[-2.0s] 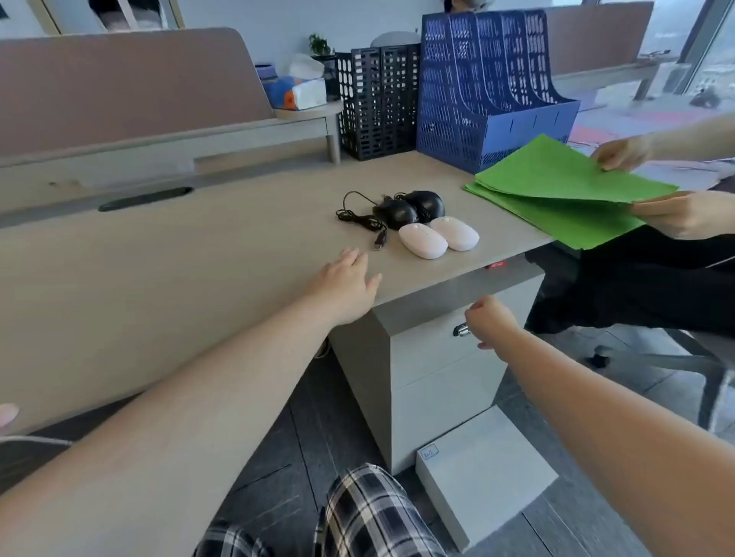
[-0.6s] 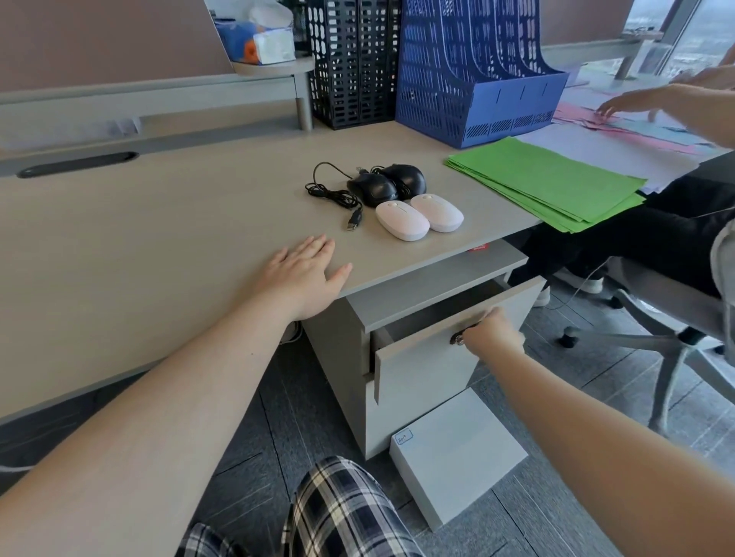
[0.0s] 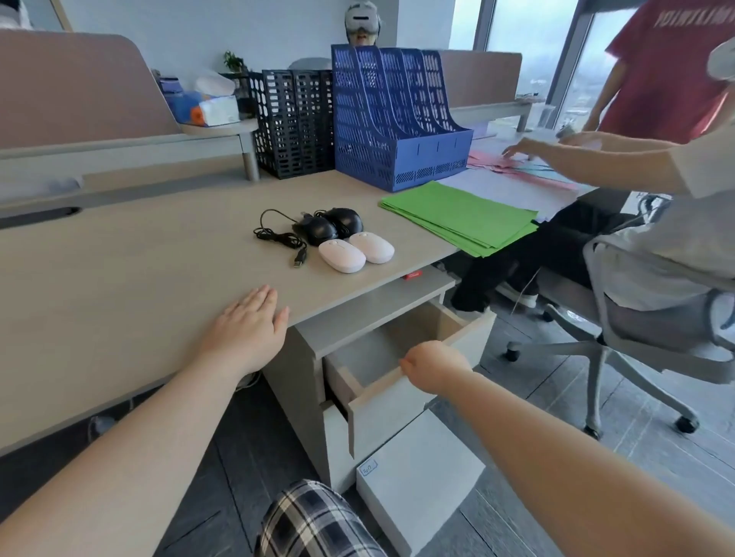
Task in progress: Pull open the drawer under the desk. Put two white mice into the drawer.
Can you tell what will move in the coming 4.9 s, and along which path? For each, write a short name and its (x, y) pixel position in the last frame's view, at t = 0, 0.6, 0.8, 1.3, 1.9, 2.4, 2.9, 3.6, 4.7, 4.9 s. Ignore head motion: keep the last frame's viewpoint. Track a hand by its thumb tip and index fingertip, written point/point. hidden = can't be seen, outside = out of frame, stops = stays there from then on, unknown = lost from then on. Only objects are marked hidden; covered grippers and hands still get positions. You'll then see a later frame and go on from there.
grey top drawer: (404, 376) (438, 417) (439, 411) stops
white wireless mouse: (341, 256) (341, 256) (341, 256) (341, 256) (346, 255) (375, 292) (392, 357) (396, 374) (388, 370) (388, 370)
white wireless mouse: (371, 247) (371, 247) (371, 247) (371, 247) (370, 244) (401, 277) (427, 337) (411, 356) stops
left hand: (283, 306)/(272, 286) (291, 318)/(274, 295) (291, 301)/(272, 316) (329, 284)/(310, 256) (367, 268)/(336, 243) (400, 314)/(355, 266) (407, 379)/(374, 332) (414, 397)/(372, 346) (346, 259)/(338, 246) (336, 250)/(318, 221)
right hand: (406, 357)/(413, 373) (471, 406)/(488, 419) (455, 391)/(469, 403) (394, 271)/(399, 279) (367, 248)/(377, 234) (397, 295)/(410, 273) (426, 350)/(437, 324) (407, 366)/(418, 342) (373, 245)/(380, 240) (354, 238)/(366, 217)

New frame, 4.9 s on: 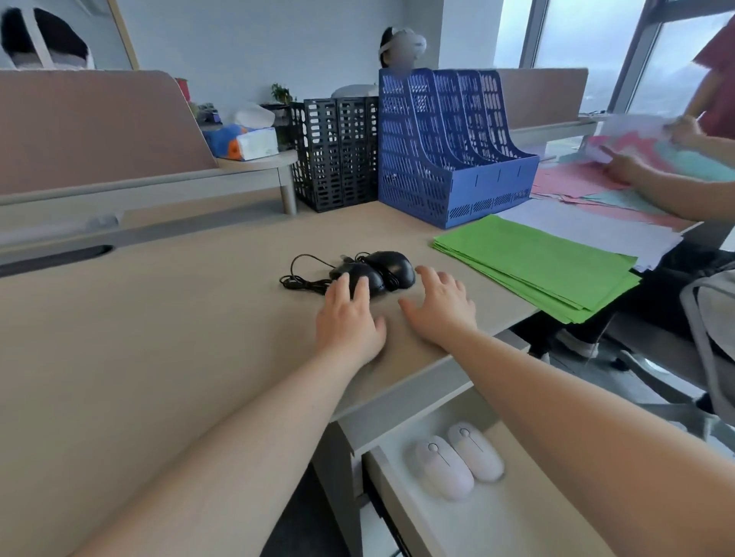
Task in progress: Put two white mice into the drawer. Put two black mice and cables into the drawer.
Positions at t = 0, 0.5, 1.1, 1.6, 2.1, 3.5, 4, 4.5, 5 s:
grey top drawer: (500, 505) (500, 505) (500, 505) (500, 505) (500, 505) (500, 505) (500, 505) (500, 505) (507, 536)
black mouse with cable: (358, 278) (354, 273) (351, 294) (421, 333) (529, 493) (490, 545) (498, 551) outside outside
black mouse with cable: (390, 270) (385, 268) (404, 278) (519, 327) (678, 511) outside outside outside outside
left hand: (382, 312)/(361, 274) (376, 287)/(363, 260) (357, 305)/(359, 282) (420, 345)/(429, 314) (540, 506)/(545, 485) outside/(492, 530) outside/(491, 519) (514, 506)/(507, 485) (455, 372)/(440, 347)
right hand: (403, 296)/(418, 268) (378, 280)/(380, 244) (399, 293)/(406, 261) (497, 339)/(499, 299) (612, 476)/(601, 422) (515, 544)/(520, 484) (527, 520)/(525, 482) (629, 518)/(611, 482) (611, 489)/(642, 458)

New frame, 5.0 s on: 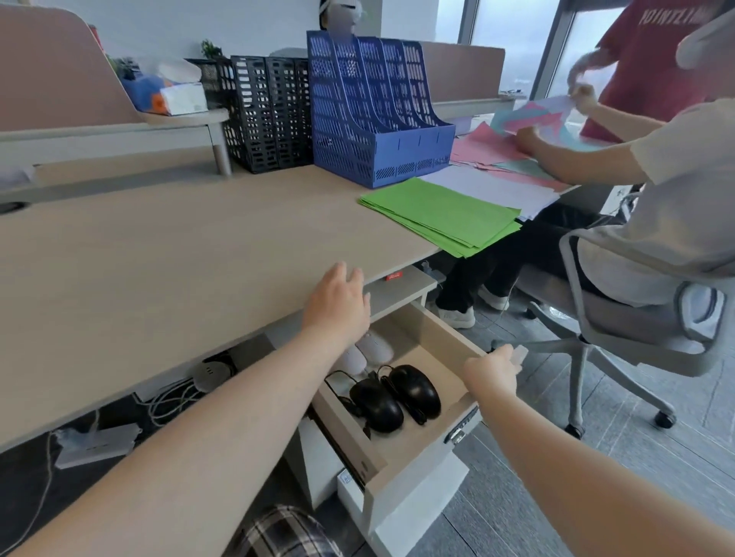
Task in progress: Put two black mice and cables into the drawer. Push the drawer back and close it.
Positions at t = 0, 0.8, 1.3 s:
grey top drawer: (416, 427) (372, 368) (368, 358)
left hand: (364, 290)/(354, 273) (335, 259)/(320, 243) (335, 259)/(320, 241)
right hand: (479, 370)/(504, 349) (408, 342)/(406, 334) (398, 329)/(393, 324)

